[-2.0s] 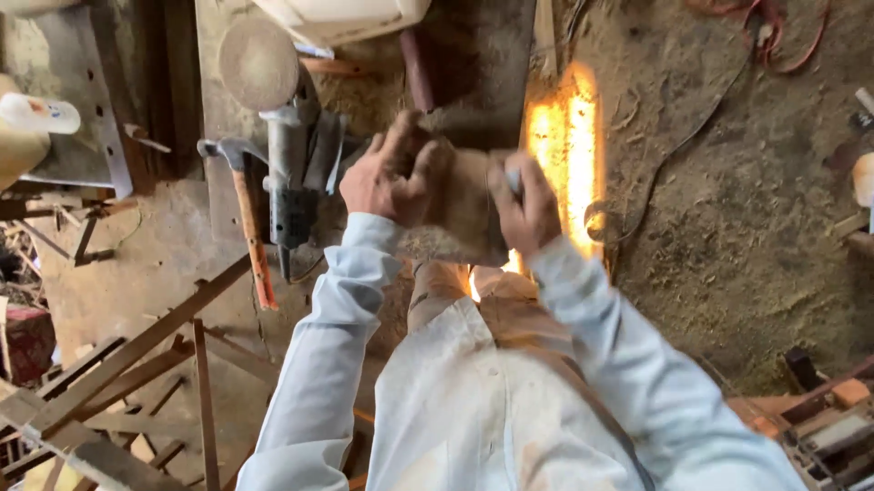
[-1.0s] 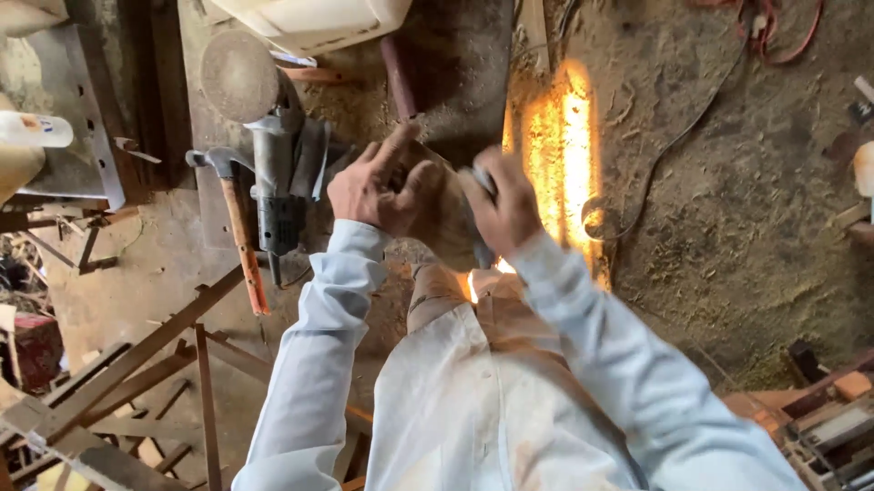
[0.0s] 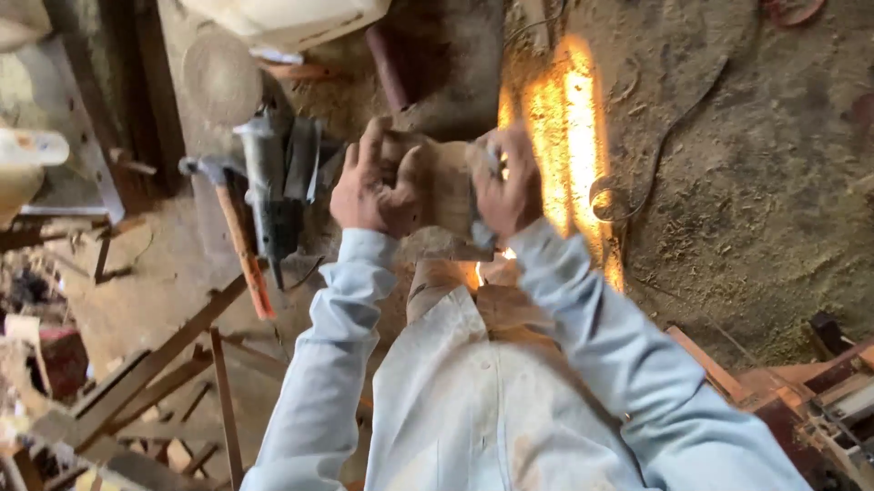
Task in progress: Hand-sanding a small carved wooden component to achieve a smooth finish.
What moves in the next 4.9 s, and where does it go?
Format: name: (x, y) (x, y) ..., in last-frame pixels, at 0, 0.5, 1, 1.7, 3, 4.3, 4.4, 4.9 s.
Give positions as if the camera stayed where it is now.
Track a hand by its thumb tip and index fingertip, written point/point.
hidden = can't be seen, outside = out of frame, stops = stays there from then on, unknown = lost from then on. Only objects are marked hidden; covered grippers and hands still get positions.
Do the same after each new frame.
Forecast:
carved wooden block: (442, 183) (448, 187) (451, 179) (440, 182) (454, 184) (394, 199) (405, 195) (403, 196)
folded blue-grey sandpaper: (488, 184) (499, 211) (494, 168) (478, 181) (483, 230) (396, 309) (398, 306) (411, 257)
left hand: (419, 153)/(385, 118) (430, 162)/(393, 122) (433, 159)/(396, 120) (434, 157)/(399, 117) (435, 156)/(401, 115) (386, 304)/(387, 299) (390, 304)/(389, 306) (439, 251)/(403, 246)
right hand: (474, 147)/(489, 165) (485, 164)/(490, 177) (482, 135)/(500, 150) (464, 145)/(470, 147) (474, 182)/(487, 181) (361, 179)/(344, 136) (366, 175)/(355, 136) (365, 161)/(370, 137)

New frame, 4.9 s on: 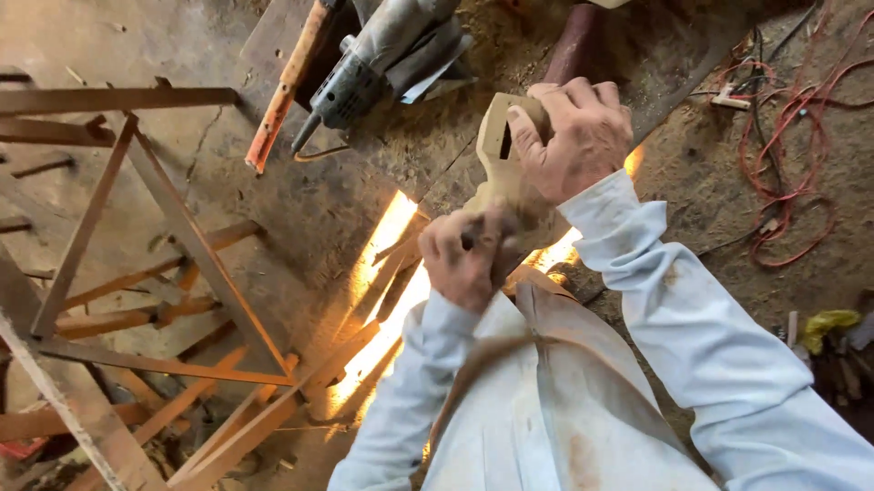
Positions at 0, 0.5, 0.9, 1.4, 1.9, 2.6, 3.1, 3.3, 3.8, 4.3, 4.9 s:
carved wooden block: (516, 170) (511, 169) (505, 161) (503, 169) (505, 172) (496, 198) (487, 194) (488, 195) (489, 187) stops
folded blue-grey sandpaper: (489, 229) (471, 244) (474, 227) (471, 237) (476, 250) (470, 218) (472, 209) (470, 232) (471, 216) (456, 171) (456, 163)
left hand: (515, 244)/(494, 216) (488, 237)/(486, 227) (484, 229)/(484, 223) (483, 222)/(487, 232) (511, 236)/(497, 218) (464, 212)/(450, 194) (464, 214)/(459, 211) (453, 218)/(449, 214) (451, 203)/(449, 222) (447, 177)/(448, 196) (448, 167)/(448, 179)
right hand: (517, 114)/(535, 97) (516, 113)/(536, 107) (514, 112)/(537, 108) (514, 110)/(532, 105) (520, 103)/(538, 95) (492, 159)/(498, 143) (491, 155)/(509, 158) (493, 152)/(512, 159) (496, 153)/(514, 160) (496, 147)/(512, 154) (495, 143)/(510, 151)

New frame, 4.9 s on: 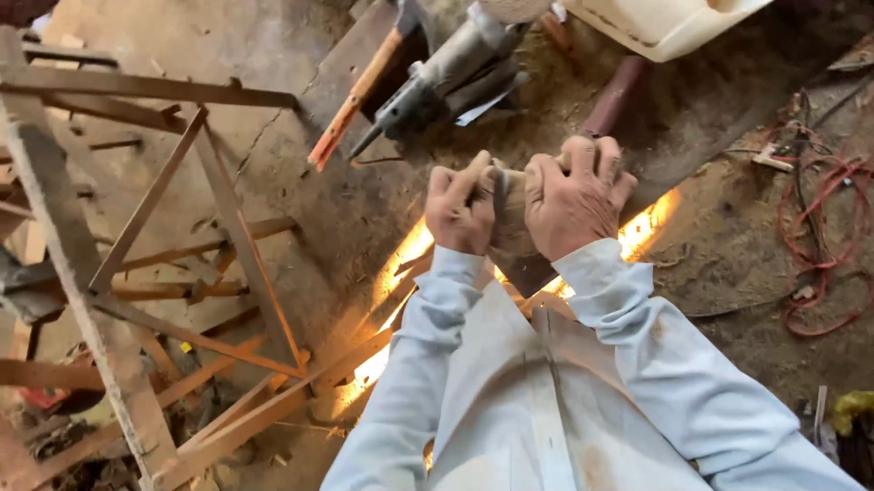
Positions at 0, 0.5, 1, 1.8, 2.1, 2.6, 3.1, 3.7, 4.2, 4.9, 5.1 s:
carved wooden block: (522, 205) (520, 188) (535, 178) (538, 173) (537, 170) (534, 173) (535, 173) (537, 170) (539, 170) (536, 175) (540, 168)
folded blue-grey sandpaper: (496, 184) (496, 233) (490, 188) (514, 191) (507, 180) (530, 170) (524, 181) (547, 143) (546, 165) (529, 124) (525, 165)
left hand: (488, 187)/(486, 198) (506, 214)/(499, 205) (503, 184)/(486, 184) (514, 173)/(500, 186) (517, 159)/(495, 174) (513, 186)/(510, 179) (495, 199)/(502, 190) (518, 157)/(526, 162) (523, 164)/(537, 163) (516, 130)/(521, 118) (516, 162)/(506, 166)
right hand: (534, 169)/(547, 179) (530, 168)/(546, 154) (529, 229)/(584, 137) (532, 236)/(582, 134) (528, 234)/(589, 131) (529, 237)/(575, 132) (522, 236)/(572, 131) (528, 231)/(575, 128) (537, 238)/(570, 131) (529, 230)/(581, 127) (516, 226)/(579, 129)

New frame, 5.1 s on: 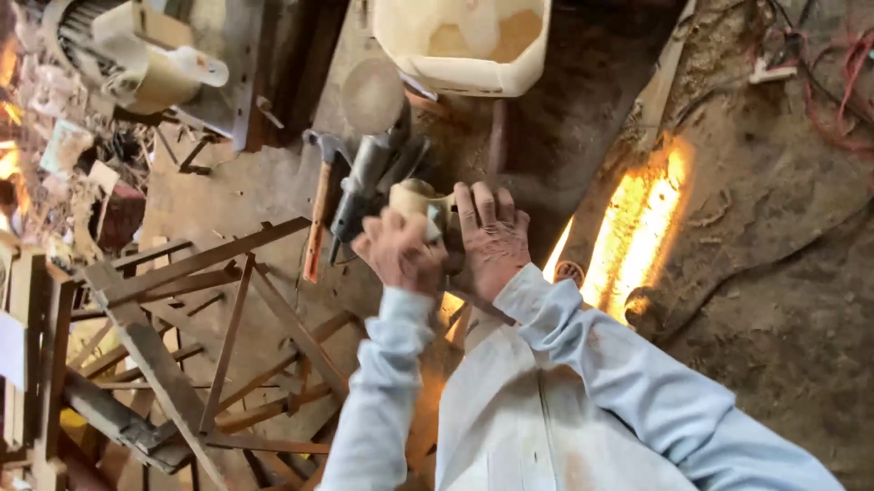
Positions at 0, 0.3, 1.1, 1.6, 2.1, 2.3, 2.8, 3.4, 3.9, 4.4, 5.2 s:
carved wooden block: (445, 221) (447, 219) (428, 226) (436, 221) (438, 223) (432, 221) (429, 219) (429, 217) (421, 224) (404, 269) (414, 239)
folded blue-grey sandpaper: (433, 224) (433, 208) (390, 184) (420, 221) (407, 185) (389, 174) (405, 237) (411, 233) (394, 142) (349, 266) (395, 263)
left hand: (425, 224)/(416, 232) (430, 216)/(419, 218) (396, 189)/(385, 203) (416, 220)/(407, 229) (407, 197)/(398, 203) (384, 184)/(386, 192) (403, 221)/(392, 236) (382, 198)/(393, 211) (399, 160)/(391, 157) (354, 249)/(368, 240) (397, 252)/(399, 268)
right hand: (455, 271)/(455, 182) (452, 272)/(456, 182) (443, 270)/(453, 182) (444, 267)/(454, 182) (438, 257)/(454, 180) (442, 271)/(454, 181) (437, 274)/(453, 182) (438, 266)/(453, 177) (442, 274)/(448, 182) (411, 307)/(404, 288) (429, 226)/(408, 179)

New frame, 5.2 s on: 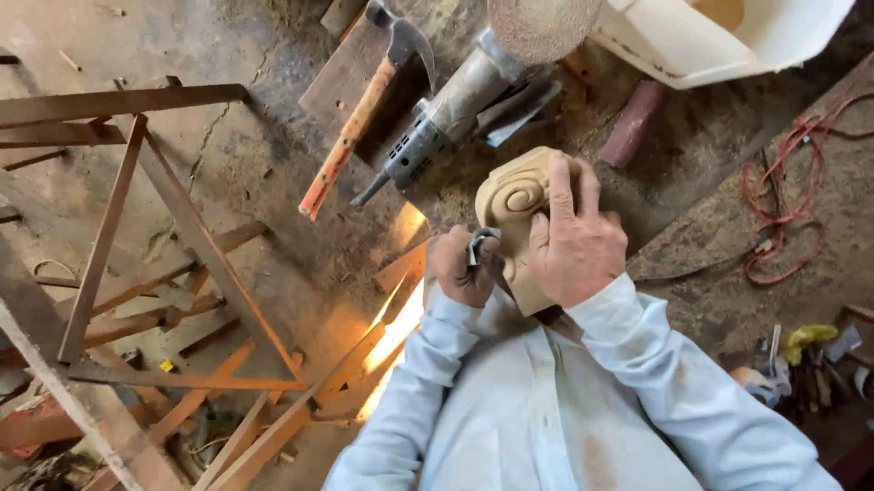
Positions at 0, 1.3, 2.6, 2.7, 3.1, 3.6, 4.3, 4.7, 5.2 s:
carved wooden block: (526, 229) (545, 230) (517, 215) (526, 219) (548, 206) (572, 216) (555, 243) (543, 249) (551, 250)
folded blue-grey sandpaper: (481, 245) (477, 235) (503, 290) (490, 289) (485, 285) (430, 247) (453, 183) (485, 150) (525, 156)
maroon sandpaper roll: (631, 124) (631, 124) (631, 124) (631, 124) (631, 124) (631, 124) (631, 124) (631, 124) (636, 149)
left hand: (491, 235)/(480, 252) (489, 228)/(484, 241) (483, 286)/(500, 264) (491, 281)/(507, 263) (499, 290)/(510, 269) (439, 233)/(446, 229) (465, 184)/(470, 175) (484, 160)/(483, 146) (417, 211)/(418, 195)
right hand: (543, 218)/(559, 156) (540, 218)/(563, 154) (543, 219)/(562, 156) (543, 219)/(564, 155) (541, 215)/(561, 155) (552, 230)/(549, 213) (539, 320)/(555, 240) (548, 297)/(567, 234) (630, 178)/(655, 153)

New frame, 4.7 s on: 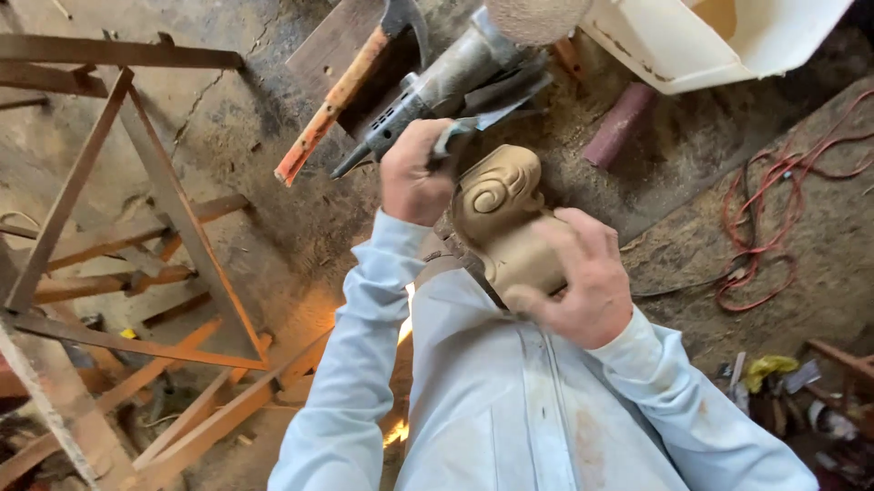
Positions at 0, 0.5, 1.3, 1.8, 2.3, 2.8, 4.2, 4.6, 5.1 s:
carved wooden block: (508, 229) (515, 231) (531, 243) (587, 235) (545, 245) (536, 226) (548, 236) (568, 239) (542, 237)
folded blue-grey sandpaper: (464, 132) (505, 137) stops
maroon sandpaper roll: (619, 125) (612, 145) (472, 300) (483, 267) (428, 290) (521, 288) (550, 307) (569, 272) (482, 335)
left hand: (461, 140)/(460, 124) (384, 178)/(386, 163) (498, 295)/(509, 288) (510, 265)/(512, 257) (425, 291)/(429, 282) (528, 288)/(516, 269) (551, 285)/(545, 266) (564, 263)/(565, 241) (482, 327)/(473, 310)
right hand: (512, 283)/(536, 221) (604, 174)/(630, 151) (512, 191)/(544, 144) (667, 250)/(689, 220) (519, 306)/(607, 243) (526, 269)/(583, 206) (523, 265)/(602, 212) (540, 262)/(619, 223) (518, 277)/(600, 214)

